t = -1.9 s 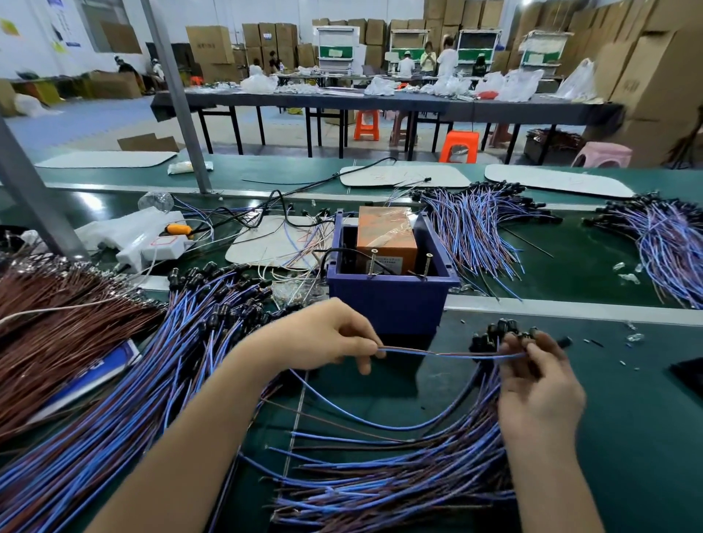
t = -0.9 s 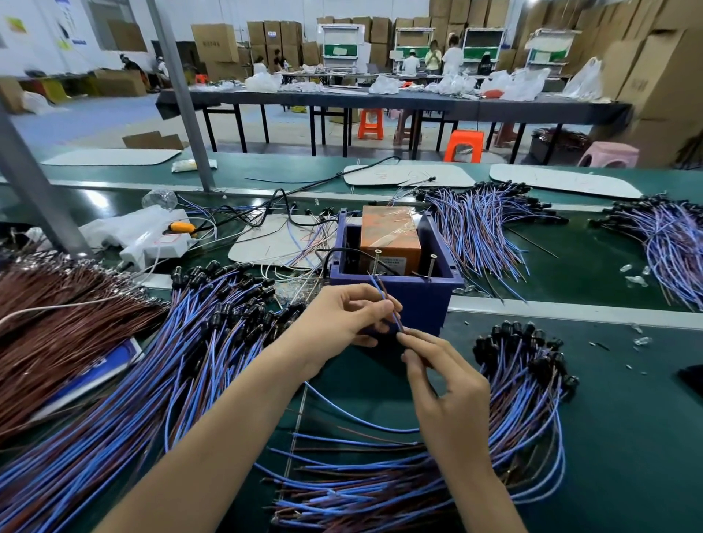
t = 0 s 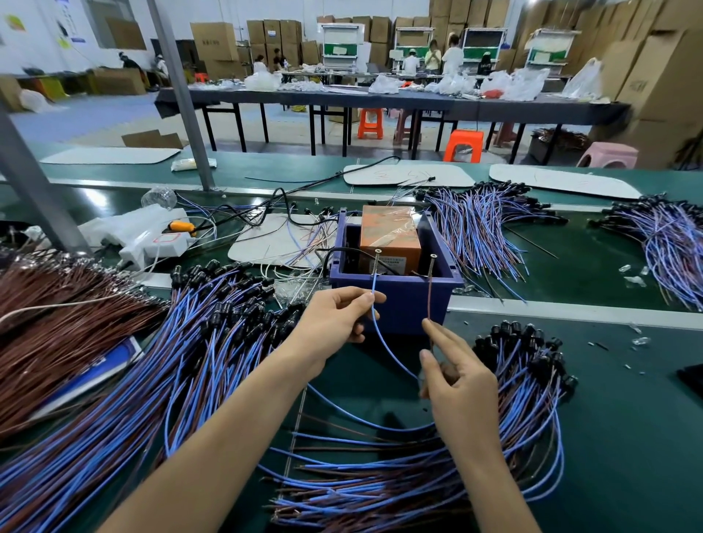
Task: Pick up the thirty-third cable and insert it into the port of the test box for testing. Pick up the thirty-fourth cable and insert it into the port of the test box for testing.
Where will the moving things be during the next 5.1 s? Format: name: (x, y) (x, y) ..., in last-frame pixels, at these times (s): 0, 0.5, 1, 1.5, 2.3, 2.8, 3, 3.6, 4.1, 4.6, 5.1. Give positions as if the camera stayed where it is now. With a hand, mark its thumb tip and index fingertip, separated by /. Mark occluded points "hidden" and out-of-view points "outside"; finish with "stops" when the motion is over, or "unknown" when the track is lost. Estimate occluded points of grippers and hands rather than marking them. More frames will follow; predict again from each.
blue and brown cable with black lamp socket: (417, 379) (417, 381) (399, 430) hidden hidden hidden hidden hidden hidden hidden hidden
blue and brown cable with black lamp socket: hidden hidden hidden hidden (411, 326) (439, 363) (443, 377) (423, 365) (422, 367) (425, 382) (425, 381)
left hand: (372, 293)/(387, 298) (373, 296)/(388, 302) (324, 292)/(327, 303) (309, 335)/(318, 318) (375, 332)/(387, 339) (347, 316)/(348, 318) (356, 320)/(364, 322) (362, 297)/(374, 250) (362, 285)/(356, 284) (371, 305)/(377, 301) (376, 309)/(384, 302)
right hand: (422, 353)/(423, 318) (424, 350)/(419, 323) (366, 376)/(375, 413) (359, 385)/(365, 422) (510, 335)/(512, 310) (536, 355)/(552, 332) (498, 359)/(495, 345) (425, 342)/(410, 324) (446, 347)/(427, 346) (440, 358)/(423, 366) (440, 357)/(422, 365)

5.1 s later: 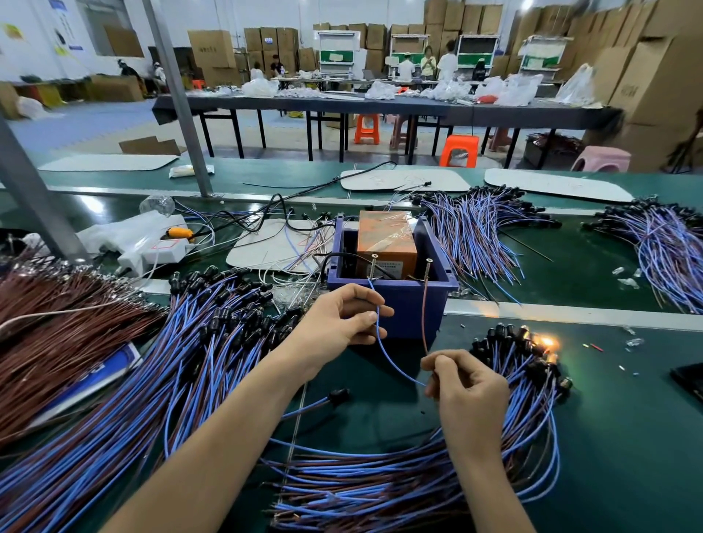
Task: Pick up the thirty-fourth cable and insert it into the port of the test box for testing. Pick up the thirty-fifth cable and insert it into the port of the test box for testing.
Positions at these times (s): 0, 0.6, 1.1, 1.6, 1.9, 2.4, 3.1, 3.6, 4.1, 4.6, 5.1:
blue and brown cable with black lamp socket: (422, 384) (393, 387) (371, 422) (394, 436) stops
blue and brown cable with black lamp socket: (286, 415) (286, 415) (270, 416) (287, 419) (400, 357) (430, 375) (421, 371) (424, 360) (422, 368) (423, 380) (421, 391)
left hand: (374, 313)/(381, 306) (324, 332)/(346, 335) (328, 386)/(333, 373) (390, 343)/(389, 324) (384, 366)/(402, 359) (358, 343)/(361, 340) (375, 349)/(376, 339) (386, 320)/(391, 319) (384, 333)/(402, 329) (366, 300)/(380, 302) (378, 308)/(366, 311)
right hand: (437, 360)/(419, 368) (407, 376)/(402, 404) (372, 387)/(392, 416) (375, 365)/(355, 357) (486, 340)/(485, 332) (514, 369)/(530, 336) (400, 356)/(394, 343) (419, 352)/(411, 348) (434, 353)/(420, 343) (438, 355)/(428, 343) (445, 360)/(437, 352)

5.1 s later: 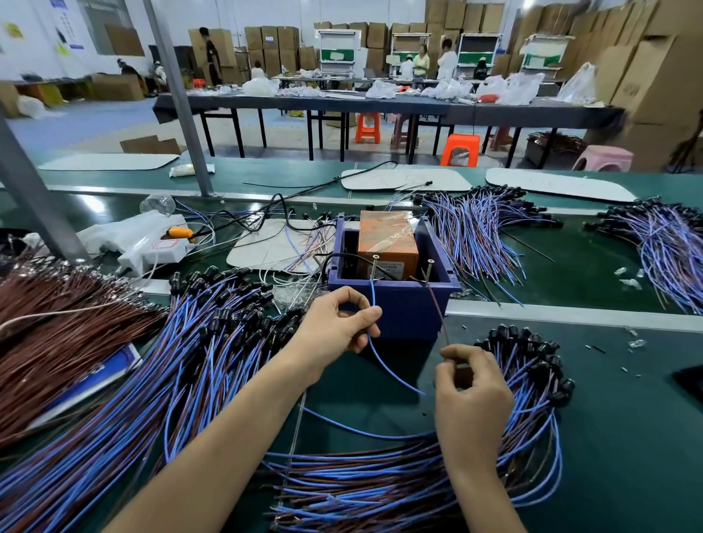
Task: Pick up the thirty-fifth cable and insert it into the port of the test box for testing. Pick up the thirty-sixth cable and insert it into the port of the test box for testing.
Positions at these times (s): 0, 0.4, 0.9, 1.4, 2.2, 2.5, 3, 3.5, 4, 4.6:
blue and brown cable with black lamp socket: (423, 393) (427, 399) (429, 398) (377, 422) hidden hidden hidden hidden hidden hidden
blue and brown cable with black lamp socket: hidden hidden hidden (262, 400) (277, 420) (289, 409) (430, 343) (429, 364) (426, 370) (430, 380)
left hand: (379, 309)/(367, 312) (382, 312)/(371, 314) (381, 307)/(369, 310) (298, 338)/(289, 328) (353, 349)/(362, 342) (367, 344)/(380, 331) (359, 343)/(364, 351) (351, 330)/(349, 327) (378, 314)/(387, 316) (382, 316)/(373, 310)
right hand: (447, 362)/(439, 354) (451, 364)/(446, 363) (448, 364)/(448, 342) (399, 387)/(385, 410) (386, 388)/(353, 353) (391, 380)/(364, 336) (502, 340)/(577, 329) (462, 373)/(474, 340) (385, 369)/(370, 366) (393, 360)/(379, 340)

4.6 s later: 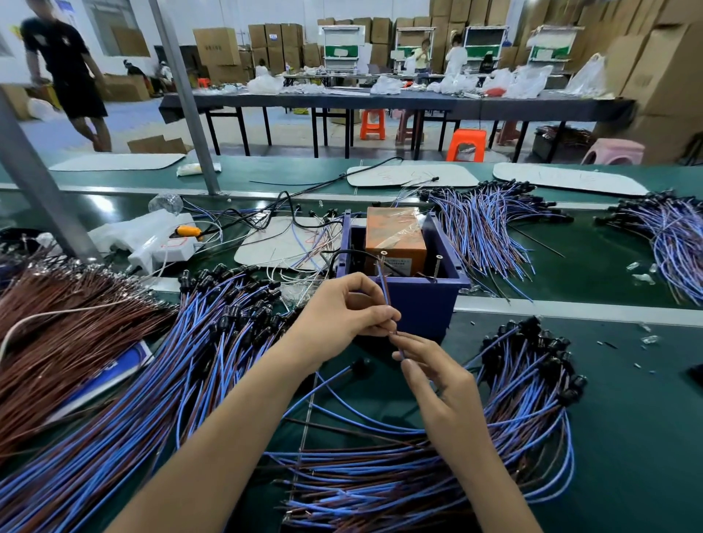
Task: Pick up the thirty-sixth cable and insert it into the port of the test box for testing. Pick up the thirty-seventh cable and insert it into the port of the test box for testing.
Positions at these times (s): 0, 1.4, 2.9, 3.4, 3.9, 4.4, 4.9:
blue and brown cable with black lamp socket: (439, 376) (427, 388) (401, 399) hidden hidden hidden hidden
blue and brown cable with black lamp socket: (286, 415) (286, 415) (280, 419) (283, 434) (290, 434) (407, 351) (423, 393)
left hand: (391, 312)/(382, 306) (387, 317)/(389, 309) (346, 382)/(345, 366) (366, 381)/(374, 354) (366, 373)/(375, 346) (374, 353)/(391, 345) (363, 358)/(387, 362)
right hand: (402, 356)/(388, 336) (449, 353)/(437, 350) (391, 369)/(404, 407) (382, 371)/(361, 351) (397, 363)/(369, 350) (504, 336)/(551, 316) (486, 387)/(501, 332)

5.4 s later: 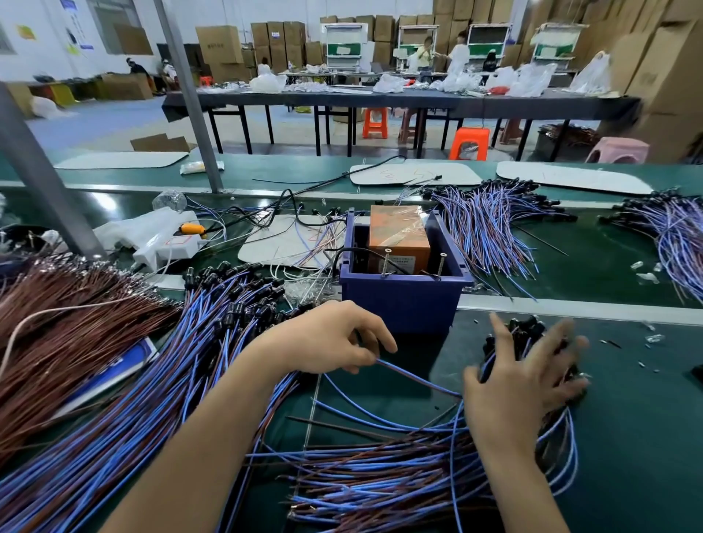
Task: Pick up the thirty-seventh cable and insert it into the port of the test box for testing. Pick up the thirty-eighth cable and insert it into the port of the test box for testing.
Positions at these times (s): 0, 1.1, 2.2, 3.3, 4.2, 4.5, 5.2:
blue and brown cable with black lamp socket: (434, 386) (453, 365) (455, 380) (447, 376) (447, 384) (448, 386) (417, 424)
left hand: (370, 354)/(396, 352) (404, 320)/(419, 315) (398, 319)/(405, 310) (396, 318)/(403, 307) (404, 327)/(412, 314) (403, 327)/(411, 315) (291, 307)/(303, 304)
right hand: (475, 366)/(494, 314) (436, 357)/(418, 351) (470, 353)/(462, 345) (453, 350)/(445, 337) (450, 348)/(442, 337) (451, 348)/(442, 338) (407, 376)/(395, 402)

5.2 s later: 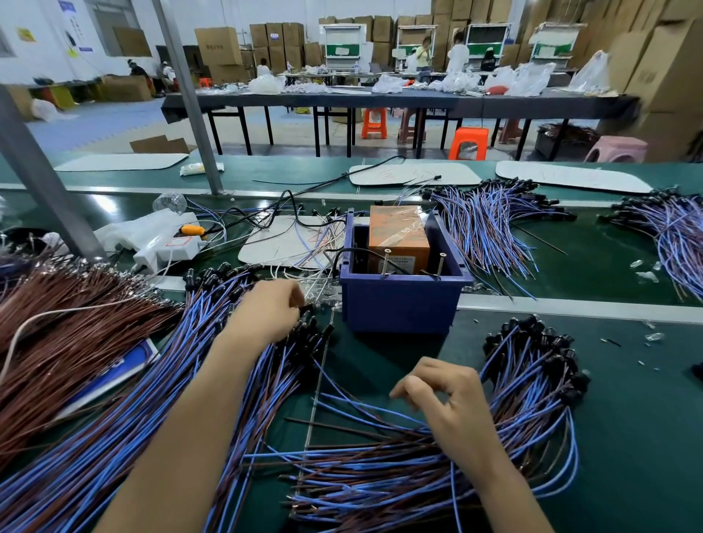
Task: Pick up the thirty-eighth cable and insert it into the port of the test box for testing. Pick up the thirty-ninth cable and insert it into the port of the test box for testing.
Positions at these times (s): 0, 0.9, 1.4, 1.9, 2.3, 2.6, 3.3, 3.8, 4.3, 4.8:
blue and brown cable with black lamp socket: hidden (314, 387) (419, 341) (454, 344) (452, 383) (451, 381) (443, 374) (450, 382) (452, 381) (458, 383)
left hand: (292, 307)/(304, 305) (410, 315)/(418, 302) (407, 351)/(422, 321) (364, 317)/(366, 315) (387, 315)/(396, 315) (387, 317)/(398, 320) (389, 293)/(389, 294) (380, 295)/(393, 296) stops
right hand: (407, 375)/(395, 401) (420, 352)/(391, 336) (515, 327)/(502, 307) (545, 361)/(552, 330) (500, 352)/(503, 342) (464, 351)/(484, 331) (442, 344)/(431, 332) (469, 349)/(461, 338) (470, 347)/(464, 333) (492, 340)/(488, 323)

